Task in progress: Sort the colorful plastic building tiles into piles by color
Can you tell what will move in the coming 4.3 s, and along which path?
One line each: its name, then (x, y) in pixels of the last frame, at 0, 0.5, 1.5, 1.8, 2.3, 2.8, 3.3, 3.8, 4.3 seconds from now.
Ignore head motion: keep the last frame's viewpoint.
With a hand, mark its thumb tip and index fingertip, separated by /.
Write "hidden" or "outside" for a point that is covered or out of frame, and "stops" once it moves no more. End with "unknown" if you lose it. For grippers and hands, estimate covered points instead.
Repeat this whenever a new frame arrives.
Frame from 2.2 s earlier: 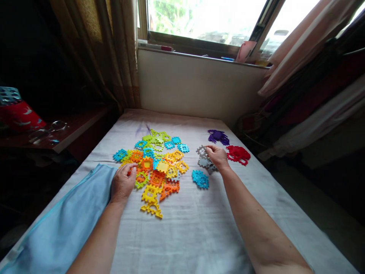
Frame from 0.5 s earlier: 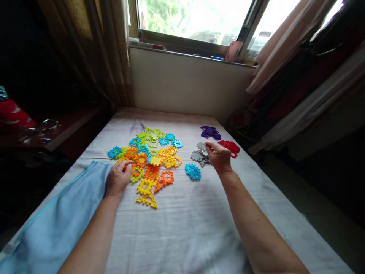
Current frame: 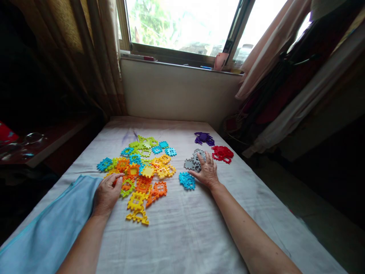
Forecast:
pile of grey tiles: (196, 161) (189, 152) (183, 144) (178, 139) (177, 135) (179, 135) (180, 135) stops
blue square tile: (164, 145) (164, 145) (164, 145) (164, 145) (164, 145) (164, 145) (164, 145) (161, 148) (158, 155)
right hand: (190, 171)/(197, 155) (186, 157)/(190, 146) (181, 152)/(189, 141) (175, 144)/(183, 135) (175, 138)/(184, 130) (178, 138)/(186, 131) (171, 141)/(171, 138) (157, 150)/(156, 147) (176, 159)/(171, 153)

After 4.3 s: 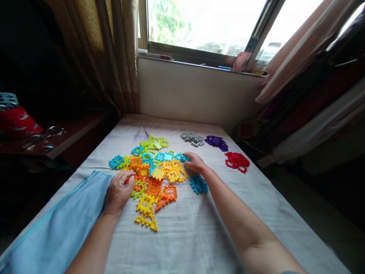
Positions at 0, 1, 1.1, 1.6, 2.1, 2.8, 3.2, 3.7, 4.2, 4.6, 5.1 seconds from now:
pile of blue tiles: (199, 184) (199, 184) (200, 183) (201, 170) (202, 173) stops
blue window tile: (181, 158) (181, 158) (181, 158) (181, 158) (185, 158) (203, 168) hidden hidden hidden hidden hidden
blue square tile: (169, 157) (169, 157) (169, 157) (169, 157) (169, 157) (169, 157) (169, 157) (168, 155) (192, 160) (194, 168) (194, 168)
right hand: (186, 162)/(181, 155) (203, 182)/(200, 171) (200, 186)/(199, 172) (193, 172)/(194, 162) (186, 159)/(185, 159) (204, 176)/(204, 174) (180, 161)/(178, 159) (168, 160)/(169, 152) (193, 156)/(190, 155) (194, 159)/(191, 158) (154, 180)/(155, 165)

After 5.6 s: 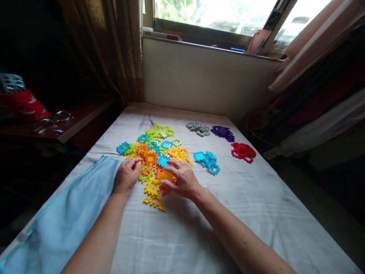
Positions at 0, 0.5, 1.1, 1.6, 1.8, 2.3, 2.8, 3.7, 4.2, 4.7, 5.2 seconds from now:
blue cutout tile: (167, 145) (167, 145) (167, 145) (167, 145) (167, 144) (170, 139) (207, 158) hidden hidden hidden hidden
solid yellow tile: (167, 177) (166, 188) stops
solid blue tile: (164, 161) (163, 160) (206, 152) (204, 152) hidden hidden hidden hidden hidden hidden hidden
blue window tile: hidden hidden (158, 150) (158, 150) (158, 150) (158, 150) (158, 150) (158, 150) (168, 146) (211, 158) (209, 158)
left hand: (139, 162)/(143, 161) (139, 162)/(142, 161) (139, 162)/(141, 161) (139, 162)/(142, 161) (139, 162)/(142, 161) (139, 162)/(142, 161) (139, 162)/(142, 162) (147, 165)/(148, 164) (145, 163)/(146, 163) (142, 161)/(142, 161) (128, 151)/(124, 144)
right hand: (163, 178)/(163, 168) (166, 166)/(166, 162) (208, 154)/(209, 150) (177, 148)/(176, 145) (168, 146)/(167, 142) (172, 139)/(170, 135) (209, 162)/(206, 158) (159, 147)/(162, 146) (171, 141)/(171, 143) (216, 152)/(214, 154) (230, 154)/(225, 155)

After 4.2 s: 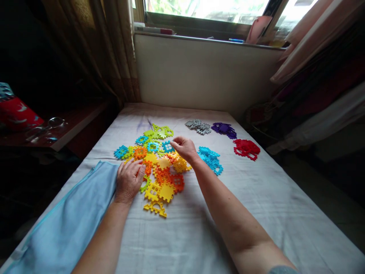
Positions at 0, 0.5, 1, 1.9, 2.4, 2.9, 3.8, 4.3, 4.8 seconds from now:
blue window tile: (168, 147) (213, 157) (211, 157) hidden hidden hidden hidden hidden hidden
blue cutout tile: (121, 152) (121, 152) (122, 151) (186, 148) (199, 155) (198, 157) hidden hidden hidden
blue tile with arched opening: (153, 147) (153, 147) (153, 147) (153, 147) (153, 147) (153, 146) (198, 152) (197, 153) hidden
left hand: (143, 167)/(145, 167) (140, 165)/(141, 164) (125, 155)/(121, 148) (185, 155)/(183, 145) (205, 158)/(203, 150) (153, 151)/(154, 143) (199, 151)/(195, 144) (151, 156)/(144, 147) (139, 147)/(138, 147)
right hand: (170, 142)/(171, 145) (217, 151)/(216, 153) (233, 152)/(228, 153) (228, 148)/(224, 150) (227, 149)/(222, 149) (226, 148)/(221, 150) stops

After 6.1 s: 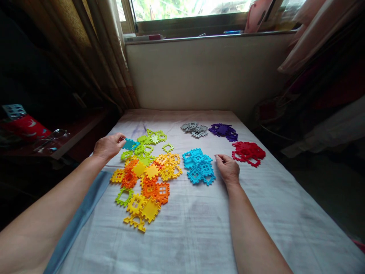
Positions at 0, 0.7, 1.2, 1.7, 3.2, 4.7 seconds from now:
pile of blue tiles: (198, 167) (198, 167) (198, 167) (198, 167) (197, 160) (209, 149)
solid blue tile: (131, 145) (198, 156) (199, 159) (199, 159) hidden hidden
left hand: (124, 141)/(124, 139) (195, 154)/(196, 153) (158, 144)/(159, 142) (139, 147)/(135, 146) (172, 175)/(174, 164) (173, 176)/(174, 165)
right hand: (217, 156)/(215, 157) (217, 156)/(214, 157) (217, 156)/(214, 157) (217, 156)/(214, 157) (182, 175)/(182, 165) (206, 159)/(211, 146)

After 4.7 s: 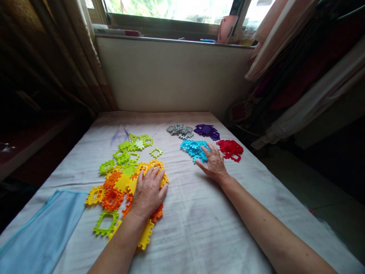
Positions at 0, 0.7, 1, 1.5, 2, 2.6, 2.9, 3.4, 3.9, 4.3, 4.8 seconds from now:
solid yellow tile: (145, 234) (145, 234) (145, 234) (145, 234) (143, 241) (181, 209) (199, 208) (202, 226) stops
yellow window tile: (115, 231) (115, 231) (115, 231) (115, 231) (115, 231) (115, 231) (115, 231) (115, 231) (115, 229) (142, 228) (191, 194)
yellow triangular tile: (128, 251) (128, 251) (128, 251) (128, 251) (128, 251) (128, 251) (128, 251) (128, 251) (128, 251) (128, 251) (120, 250)
left hand: (165, 183)/(165, 171) (165, 184)/(165, 171) (164, 185)/(165, 172) (142, 199)/(141, 179) (137, 233)/(127, 209) (132, 244)/(125, 225) (121, 241)/(116, 226) (119, 241)/(111, 220) (110, 244)/(114, 233) (125, 246)/(130, 236) (127, 249)/(126, 236)
right hand: (195, 160)/(199, 147) (197, 151)/(198, 144) (195, 162)/(192, 159) (185, 185)/(181, 185) (146, 247)/(145, 220) (180, 202)/(181, 190) (197, 197)/(198, 188) (195, 199)/(193, 189) (180, 215)/(172, 211) (160, 237)/(157, 220) (193, 195)/(191, 188)

